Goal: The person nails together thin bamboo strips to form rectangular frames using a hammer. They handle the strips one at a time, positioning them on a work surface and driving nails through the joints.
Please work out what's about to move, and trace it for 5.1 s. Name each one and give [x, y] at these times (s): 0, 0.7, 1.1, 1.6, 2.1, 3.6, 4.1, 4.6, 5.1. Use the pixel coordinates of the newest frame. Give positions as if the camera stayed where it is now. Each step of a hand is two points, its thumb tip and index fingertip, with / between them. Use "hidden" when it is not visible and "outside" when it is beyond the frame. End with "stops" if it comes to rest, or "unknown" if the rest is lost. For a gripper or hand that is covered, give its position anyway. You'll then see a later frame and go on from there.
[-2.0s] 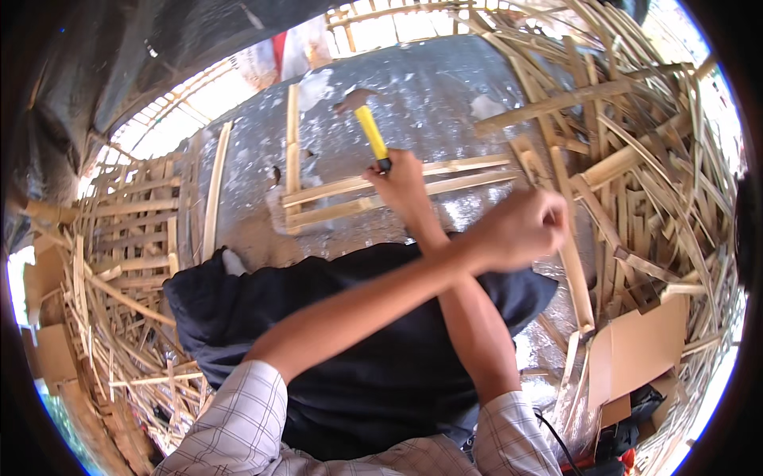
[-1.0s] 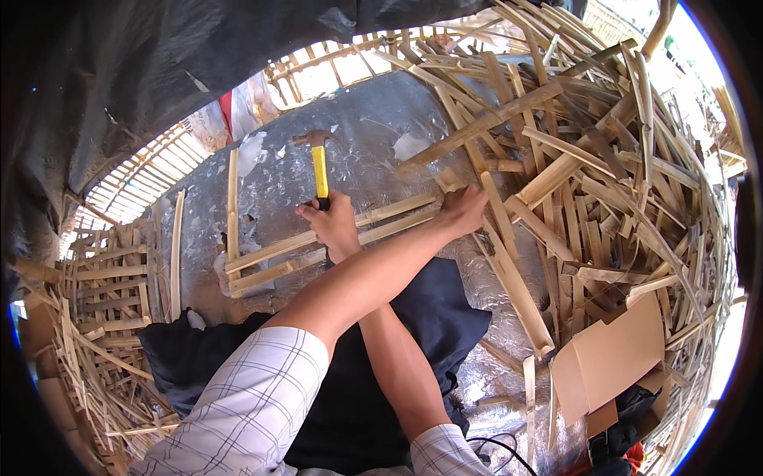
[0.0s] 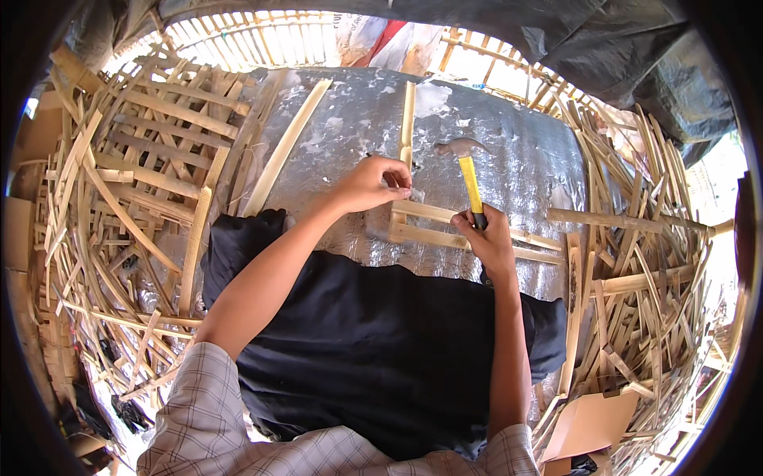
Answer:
yellow-handled claw hammer: [470, 182] [446, 205] [452, 203] [448, 205] [445, 211] [438, 216] [438, 211] [437, 218] [447, 209]
left hand: [408, 195]/[408, 188] [401, 202]/[400, 195] [401, 202]/[400, 195] [401, 202]/[400, 196] [401, 203]/[399, 195] [397, 205]/[391, 180] stops
right hand: [457, 218]/[473, 227] [451, 230]/[463, 243] [458, 228]/[469, 242] [455, 230]/[467, 243] [456, 235]/[466, 246] [451, 240]/[459, 244] [447, 238]/[456, 244] [449, 240]/[459, 246] [451, 236]/[462, 246]

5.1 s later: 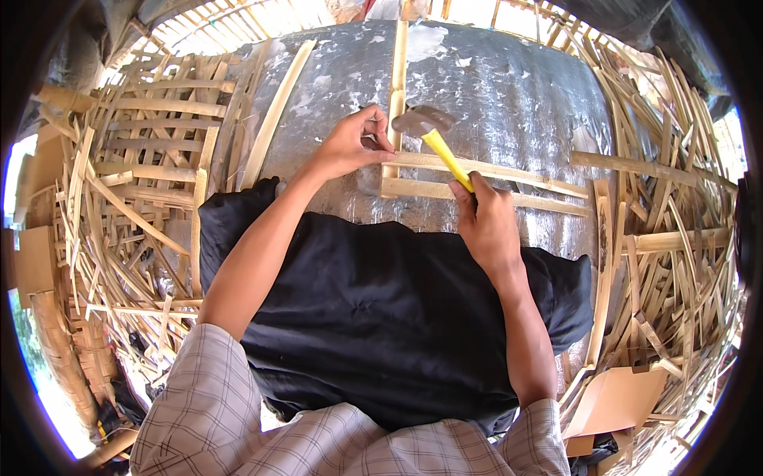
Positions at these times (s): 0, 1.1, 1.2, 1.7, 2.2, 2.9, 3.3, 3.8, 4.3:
yellow-handled claw hammer: [445, 155] [442, 170] [440, 170] [450, 167] [447, 177] [450, 172] stops
left hand: [394, 158]/[381, 134] [394, 159]/[387, 136] [393, 159]/[385, 136] [393, 162]/[375, 146] [398, 163]/[379, 150] [397, 161]/[387, 154] stops
right hand: [452, 186]/[468, 196] [453, 195]/[469, 206] [452, 195]/[468, 207] [453, 197]/[464, 205] [458, 204]/[470, 211] [457, 193]/[467, 203] [459, 194]/[469, 201] [458, 194]/[469, 197] [455, 193]/[466, 203]

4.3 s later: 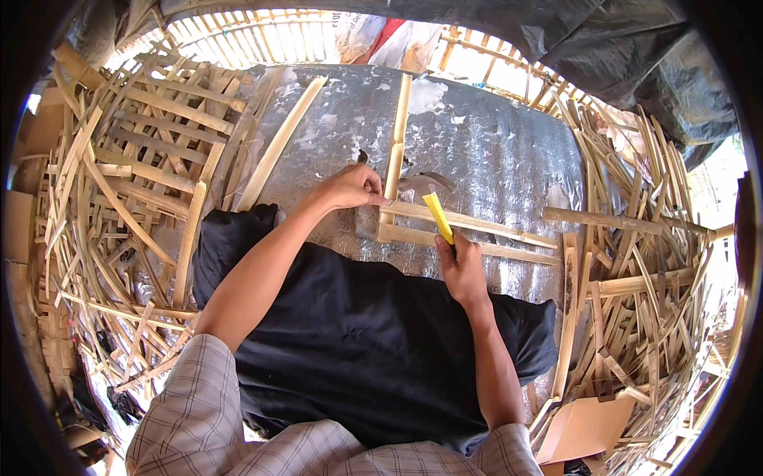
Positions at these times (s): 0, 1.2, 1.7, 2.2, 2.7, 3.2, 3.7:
left hand: [380, 205]/[378, 199] [380, 207]/[387, 205] [384, 206]/[392, 204] [379, 207]/[388, 204] [377, 205]/[386, 203] [379, 206]/[383, 189] [377, 199]/[366, 178]

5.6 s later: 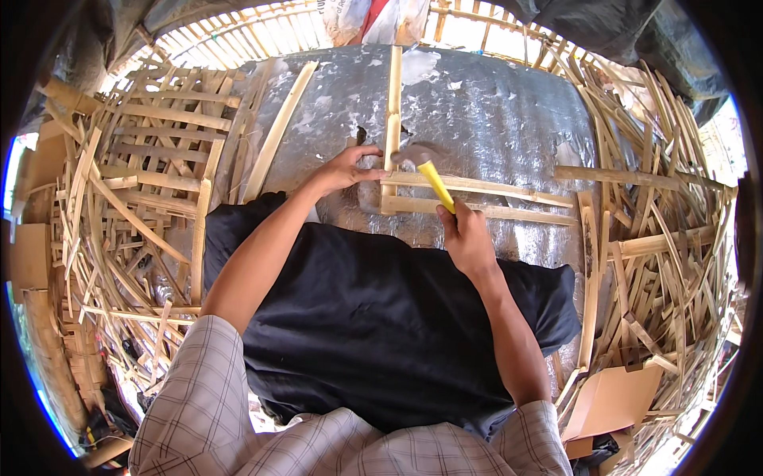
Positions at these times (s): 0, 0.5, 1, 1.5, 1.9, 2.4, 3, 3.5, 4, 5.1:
yellow-handled claw hammer: [435, 184] [437, 181] [455, 179] [436, 182] [447, 174] [440, 176] [451, 173] [455, 177] [436, 187] [432, 196]
right hand: [441, 210]/[451, 215] [444, 205]/[453, 211] [450, 206]/[459, 213] [448, 204]/[460, 211] [452, 200]/[461, 208] [445, 203]/[456, 211] [447, 203]/[455, 208] [456, 202]/[465, 213] [443, 213]/[455, 221] [445, 218]/[455, 222]

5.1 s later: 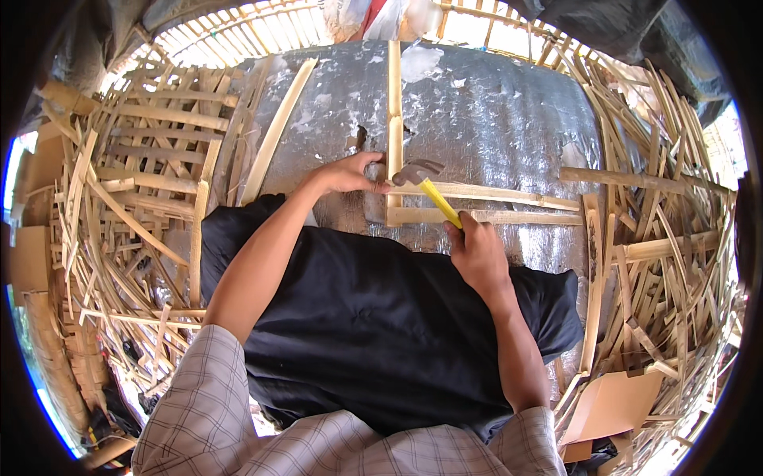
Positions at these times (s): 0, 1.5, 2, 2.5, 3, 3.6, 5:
yellow-handled claw hammer: [439, 200] [439, 200] [449, 194] [450, 194] [442, 196] [445, 197] [454, 188]
right hand: [451, 223]/[462, 227] [452, 223]/[462, 230] [453, 220]/[464, 223] [459, 219]/[468, 223] [458, 218]/[467, 219] [456, 220]/[465, 221] [463, 212]/[475, 216]

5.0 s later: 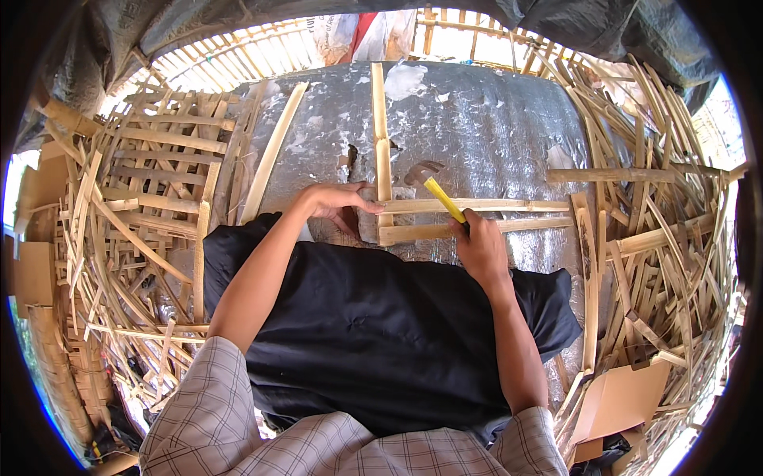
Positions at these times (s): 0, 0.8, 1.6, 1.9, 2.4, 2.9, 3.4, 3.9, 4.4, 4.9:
yellow-handled claw hammer: [442, 198] [446, 195] [427, 191] [417, 198] [432, 194] [420, 198] [435, 190] [420, 200] [431, 191] [425, 195]
partly built bamboo strip frame: [436, 205] [455, 193] [442, 186] stops
left hand: [381, 211]/[363, 186] [375, 191]/[364, 171] [372, 190]/[360, 168] [373, 190]/[359, 170] [377, 191]/[363, 171] [372, 190]/[355, 171] [378, 192]/[362, 174] stops
right hand: [453, 220]/[464, 224] [454, 218]/[466, 224] [437, 224]/[443, 218] [431, 229]/[439, 223] [435, 225]/[444, 223] [430, 227]/[439, 224] [434, 226]/[443, 221] [432, 230]/[442, 221] [434, 228]/[445, 218] [428, 232]/[438, 222]

